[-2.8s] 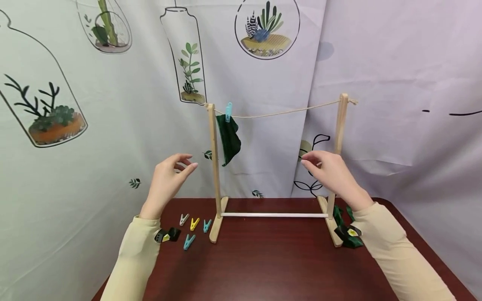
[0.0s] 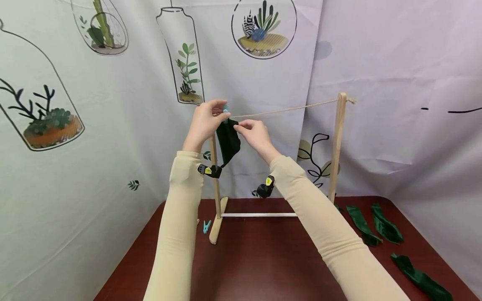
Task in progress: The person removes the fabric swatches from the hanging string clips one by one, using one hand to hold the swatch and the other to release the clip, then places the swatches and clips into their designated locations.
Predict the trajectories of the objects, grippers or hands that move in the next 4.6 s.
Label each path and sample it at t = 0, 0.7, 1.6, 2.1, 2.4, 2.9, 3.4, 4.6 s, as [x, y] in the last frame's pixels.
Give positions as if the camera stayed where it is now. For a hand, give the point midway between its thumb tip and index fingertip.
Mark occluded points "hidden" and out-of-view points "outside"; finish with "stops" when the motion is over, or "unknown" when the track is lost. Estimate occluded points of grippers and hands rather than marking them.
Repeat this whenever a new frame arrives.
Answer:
dark green fabric swatch: [228, 141] [232, 143] [245, 150] [257, 151] [259, 151] [278, 150] [299, 154] [373, 200]
light blue clothespin: [226, 113] [227, 114] [227, 107] [224, 103] [217, 103] [186, 111] [152, 129] [152, 182]
left hand: [224, 106] [224, 110] [225, 101] [222, 98] [214, 96] [183, 102] [148, 119] [147, 177]
right hand: [231, 125] [232, 125] [236, 124] [246, 120] [256, 118] [273, 116] [298, 119] [363, 165]

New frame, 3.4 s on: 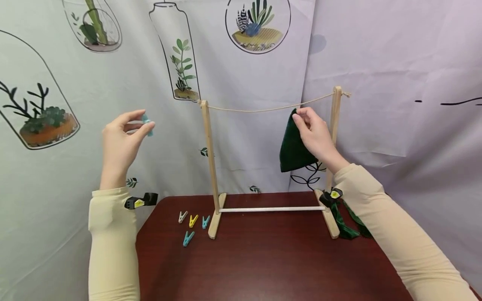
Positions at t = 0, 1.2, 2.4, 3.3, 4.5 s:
dark green fabric swatch: [294, 148] [368, 191] [382, 241] [380, 266] [379, 273]
light blue clothespin: [148, 125] [150, 178] [164, 222] [168, 233] [173, 235]
left hand: [144, 115] [145, 174] [160, 219] [165, 230] [169, 233]
right hand: [293, 113] [357, 157] [368, 211] [369, 240] [363, 255]

